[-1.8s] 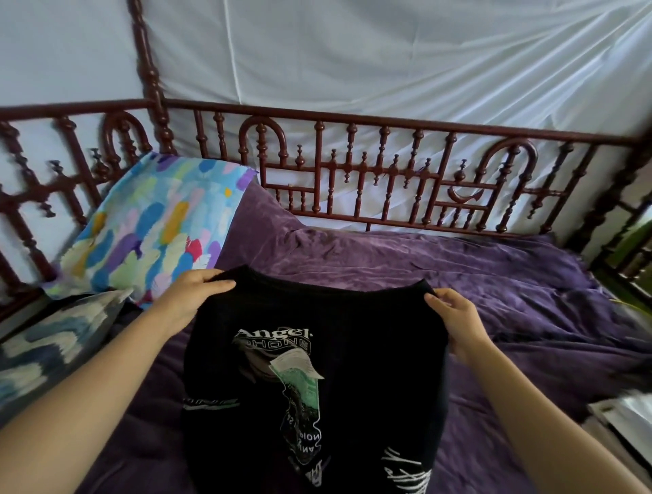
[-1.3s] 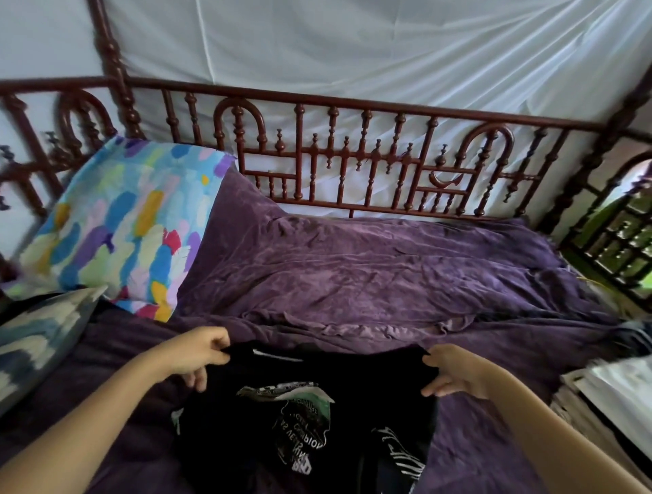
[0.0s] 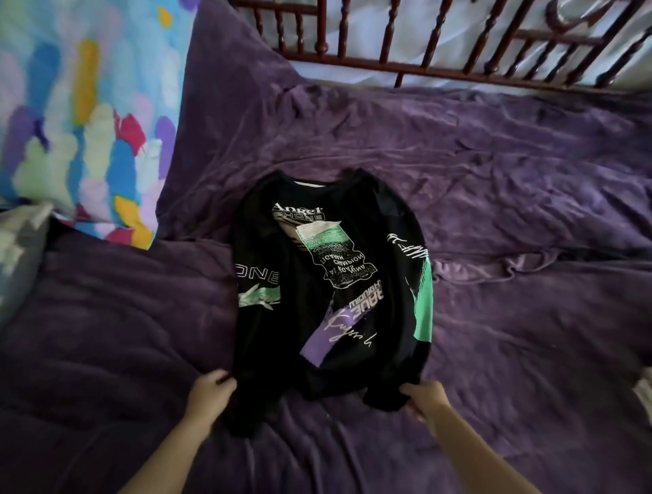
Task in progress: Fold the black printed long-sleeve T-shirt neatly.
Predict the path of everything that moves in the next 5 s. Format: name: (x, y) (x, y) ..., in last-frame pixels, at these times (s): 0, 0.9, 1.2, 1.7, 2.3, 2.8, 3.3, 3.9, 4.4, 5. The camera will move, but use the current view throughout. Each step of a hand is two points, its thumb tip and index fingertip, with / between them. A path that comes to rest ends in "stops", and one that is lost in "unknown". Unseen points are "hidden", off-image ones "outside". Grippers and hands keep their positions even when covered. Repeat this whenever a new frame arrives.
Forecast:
black printed long-sleeve T-shirt: (328, 290) (336, 279) (333, 290) (316, 336) (294, 343) (325, 367) (327, 375) (322, 373) (332, 392) (325, 399)
left hand: (230, 382)/(238, 383) (324, 367)/(325, 360) (292, 360)/(300, 364) (236, 457)/(258, 472) outside outside outside outside outside (258, 481)/(234, 441)
right hand: (403, 395)/(405, 396) (395, 357)/(417, 326) (390, 346)/(392, 350) (403, 468)/(404, 441) (343, 455)/(345, 414) outside outside outside outside outside

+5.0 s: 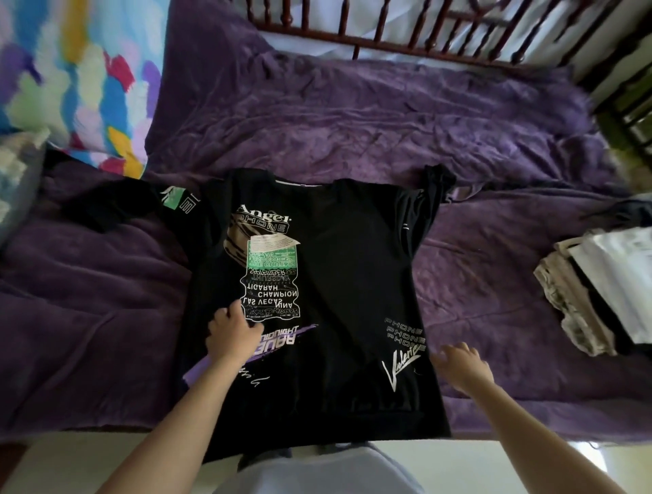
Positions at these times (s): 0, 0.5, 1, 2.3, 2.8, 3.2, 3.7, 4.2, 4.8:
black printed long-sleeve T-shirt: (306, 306) (306, 306) (298, 281) (316, 271) (323, 274) (322, 283) (400, 273) (342, 275) (293, 280)
left hand: (257, 321)/(235, 300) (357, 258)/(336, 241) (364, 241)/(347, 226) (393, 278)/(373, 267) (396, 273)/(377, 266) (406, 288)/(388, 282) (407, 216)/(404, 224) (304, 210)/(312, 195) (178, 263)/(181, 268)
right hand: (432, 352)/(438, 352) (450, 265)/(446, 268) (430, 205)/(439, 208) (499, 257)/(497, 255) (513, 270)/(506, 270) (534, 298)/(517, 303) (541, 176)/(548, 186) (363, 254)/(353, 226) (332, 261)/(327, 245)

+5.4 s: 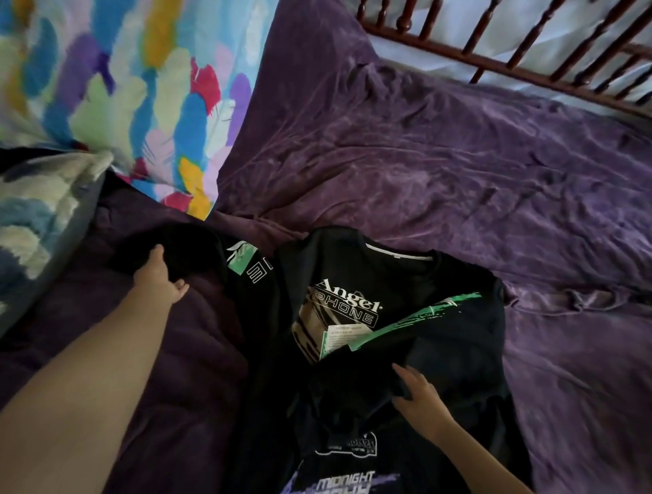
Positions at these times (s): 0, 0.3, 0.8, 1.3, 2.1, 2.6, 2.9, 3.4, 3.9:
black printed long-sleeve T-shirt: (367, 397) (369, 388) (382, 493) (420, 492) (366, 393) (366, 409) (389, 423) (381, 410) (393, 414)
left hand: (161, 240)/(162, 259) (164, 243)/(168, 253) outside (341, 353)/(354, 358) (265, 372)/(261, 361) (248, 348)/(265, 355) (256, 319)/(286, 323) (281, 377)/(282, 369) (289, 353)/(271, 336)
right hand: (391, 396)/(393, 358) (372, 405)/(372, 367) (375, 413)/(374, 374) (452, 443)/(446, 416) (368, 384)/(375, 374) (354, 238)/(356, 238) (505, 193)/(508, 191) (492, 443)/(492, 434) (471, 445)/(479, 426)

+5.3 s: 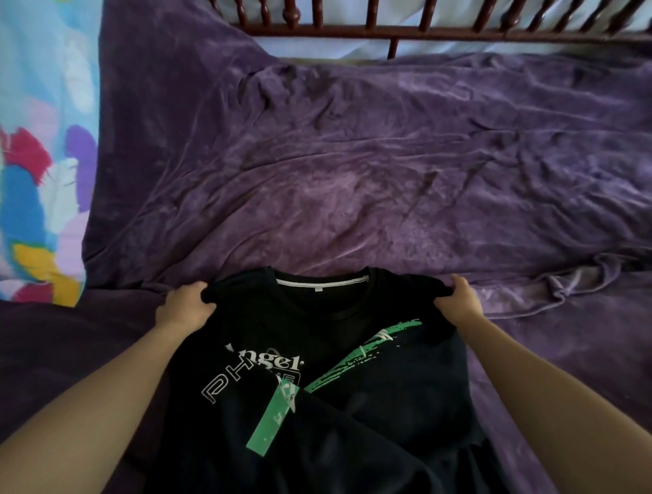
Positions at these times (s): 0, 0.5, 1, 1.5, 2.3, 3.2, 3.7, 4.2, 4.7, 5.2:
black printed long-sleeve T-shirt: (321, 418) (320, 441) outside outside outside outside outside outside outside outside
left hand: (213, 302)/(203, 285) (170, 325)/(177, 308) outside (191, 419)/(210, 353) outside outside outside outside outside (372, 490)/(342, 467)
right hand: (438, 302)/(450, 279) (476, 330)/(472, 310) outside (440, 420)/(429, 367) outside outside outside outside outside outside

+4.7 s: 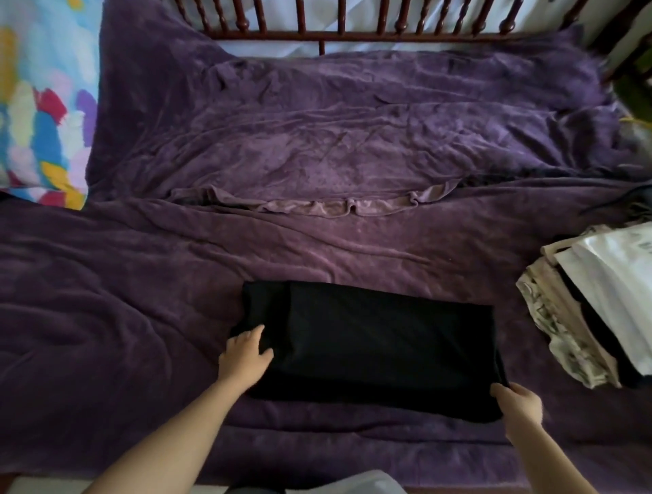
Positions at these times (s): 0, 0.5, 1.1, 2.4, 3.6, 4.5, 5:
black printed long-sleeve T-shirt: (369, 348) (361, 349) (355, 346) (357, 348) (281, 338) (286, 333) (282, 312)
left hand: (272, 344)/(261, 319) (266, 295)/(253, 292) (236, 285)/(234, 287) (288, 391)/(291, 359) (219, 355)/(200, 331) (243, 441)/(258, 382) (250, 317)/(262, 319)
right hand: (491, 393)/(489, 395) (341, 344)/(356, 317) (301, 353)/(307, 325) (461, 352)/(468, 344) (322, 433)/(314, 392) (333, 392)/(315, 368) (294, 415)/(306, 329)

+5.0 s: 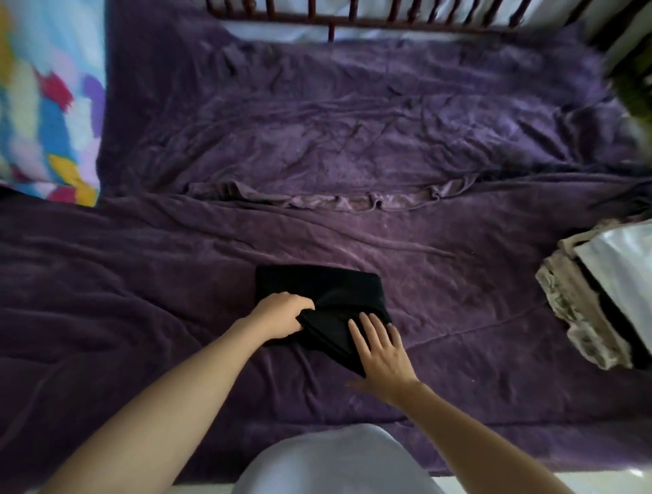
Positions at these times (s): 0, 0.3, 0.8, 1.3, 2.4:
black printed long-sleeve T-shirt: (322, 308) (314, 318) (451, 323) outside outside
left hand: (302, 315)/(311, 316) (287, 314)/(299, 314) (445, 299)/(459, 299) outside outside
right hand: (348, 408)/(351, 324) (383, 371)/(356, 308) (555, 409)/(556, 322) outside outside

